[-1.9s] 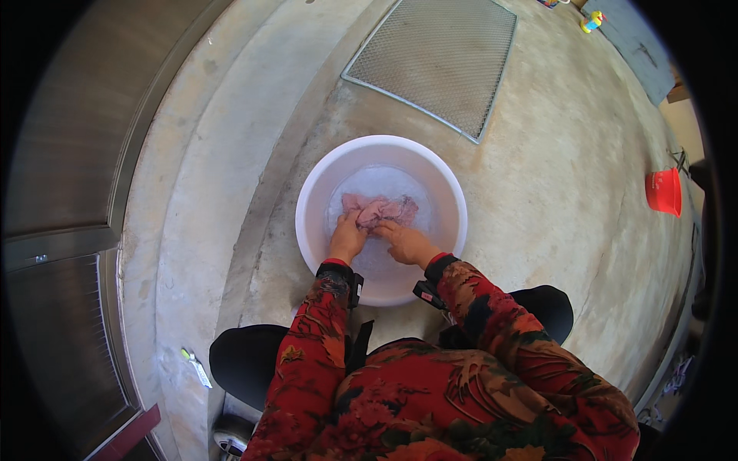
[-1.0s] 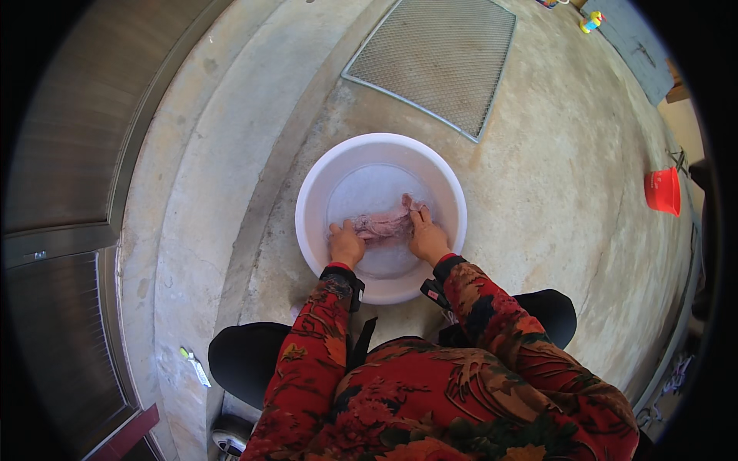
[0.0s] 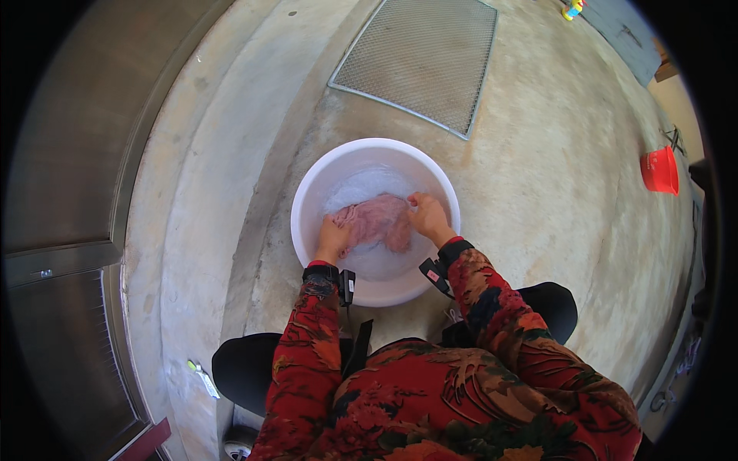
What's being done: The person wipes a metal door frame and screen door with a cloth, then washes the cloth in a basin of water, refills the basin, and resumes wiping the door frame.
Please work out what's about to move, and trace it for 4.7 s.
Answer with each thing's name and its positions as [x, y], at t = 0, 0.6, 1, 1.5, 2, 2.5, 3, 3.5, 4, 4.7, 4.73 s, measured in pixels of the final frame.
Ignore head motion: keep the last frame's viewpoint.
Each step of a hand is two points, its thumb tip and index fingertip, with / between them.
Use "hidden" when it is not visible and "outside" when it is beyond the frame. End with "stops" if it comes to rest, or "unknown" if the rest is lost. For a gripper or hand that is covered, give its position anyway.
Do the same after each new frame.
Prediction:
pink cloth: [375, 221] [377, 224] [374, 220] [374, 215] [369, 222] [377, 232] [363, 241] [373, 229] [375, 226] [348, 246] [350, 254]
left hand: [351, 223]/[342, 222] [381, 226]/[384, 217] [354, 212]/[352, 221] [345, 202]/[357, 198] [362, 186]/[373, 201] [376, 209]/[371, 212] [358, 216]/[362, 224] [372, 203]/[363, 214] [376, 204]/[366, 210] [350, 223]/[342, 230] [347, 229]/[339, 236]
right hand: [409, 211]/[410, 202] [393, 226]/[392, 200] [384, 220]/[381, 206] [386, 221]/[384, 196] [387, 229]/[384, 210] [372, 255]/[383, 248] [377, 251]/[376, 234] [378, 241]/[379, 227] [360, 255]/[370, 245] [348, 259]/[355, 260] [354, 258]/[361, 255]

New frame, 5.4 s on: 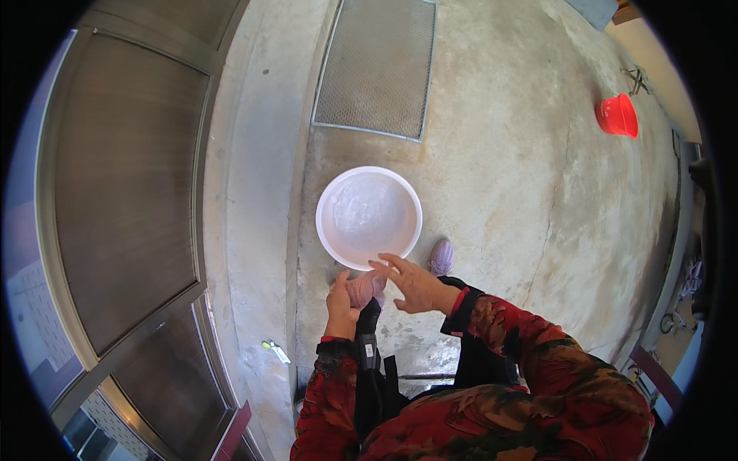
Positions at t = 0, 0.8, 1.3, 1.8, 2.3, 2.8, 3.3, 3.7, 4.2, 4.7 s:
pink cloth: [364, 288] [386, 343] [349, 449] outside outside [248, 349] [259, 377] [289, 377] [417, 348] [663, 246]
left hand: [344, 270]/[355, 271] [355, 298]/[350, 320] outside outside outside [183, 316]/[201, 322] [208, 353]/[209, 359] [272, 353]/[271, 337] [403, 345]/[403, 333] [683, 200]/[674, 213]
right hand: [399, 296]/[377, 264] [412, 358]/[397, 342] [346, 420]/[335, 412] outside [278, 450]/[288, 439] [237, 371]/[248, 315] [266, 379]/[283, 357] [300, 406]/[260, 398] [445, 356]/[464, 299] [671, 234]/[643, 217]

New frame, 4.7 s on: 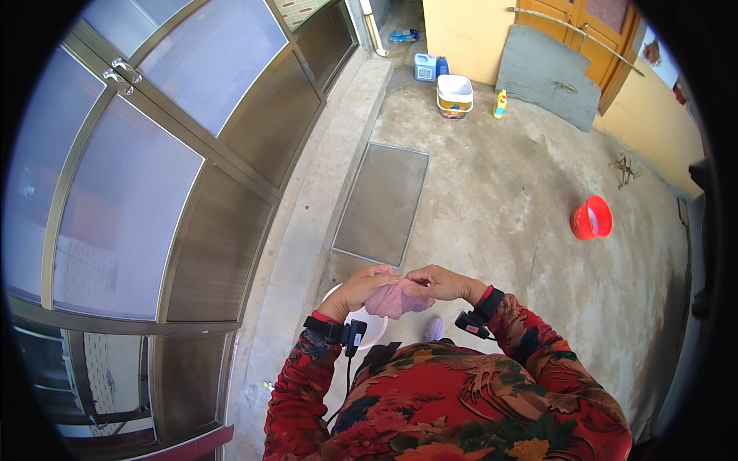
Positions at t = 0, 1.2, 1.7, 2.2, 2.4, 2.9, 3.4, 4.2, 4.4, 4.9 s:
pink cloth: [397, 298] [333, 103] [309, 71] [312, 88] [295, 85] [256, 126] [204, 160] [208, 154] [214, 126] [245, 77]
metal-framed screen door: [210, 58] [210, 58] [210, 58] [210, 58] [210, 58] [210, 58] [210, 58] [221, 2] outside outside
left hand: [393, 276]/[393, 283] [328, 99]/[332, 95] [311, 75]/[308, 75] [300, 92]/[298, 97] [288, 108]/[279, 119] [235, 125]/[243, 120] [182, 172]/[187, 162] [195, 161]/[198, 153] [203, 127]/[207, 120] [228, 80]/[237, 69]
right hand: [408, 294]/[403, 291] [340, 90]/[339, 98] [327, 62]/[322, 56] [306, 78]/[301, 80] [297, 80]/[293, 80] [242, 129]/[240, 127] [170, 120]/[163, 118] [166, 26]/[176, 28] outside outside

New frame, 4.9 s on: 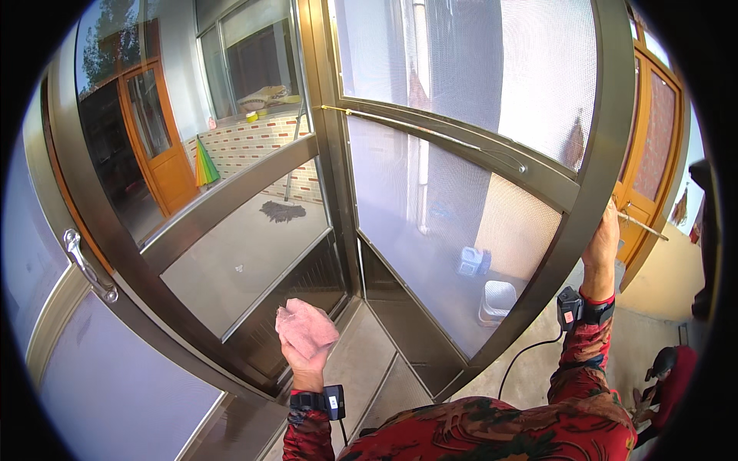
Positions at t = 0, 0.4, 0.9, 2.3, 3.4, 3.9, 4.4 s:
pink cloth: [307, 327] [358, 205] [492, 134] [462, 122] [594, 209] [601, 159] hidden
metal-framed screen door: [461, 148] [466, 146] [463, 141] [483, 161] [462, 153] [441, 120] [461, 127]
left hand: [281, 321]/[296, 305] [340, 198]/[351, 188] [505, 153]/[492, 120] [468, 131]/[460, 114] [591, 219]/[603, 199] [594, 162]/[602, 136] unknown
right hand: [605, 199]/[588, 185] [607, 189]/[593, 179] [610, 221]/[608, 217] [592, 204]/[595, 193] [577, 203]/[577, 192] [593, 186]/[585, 170] [593, 180]/[575, 186]

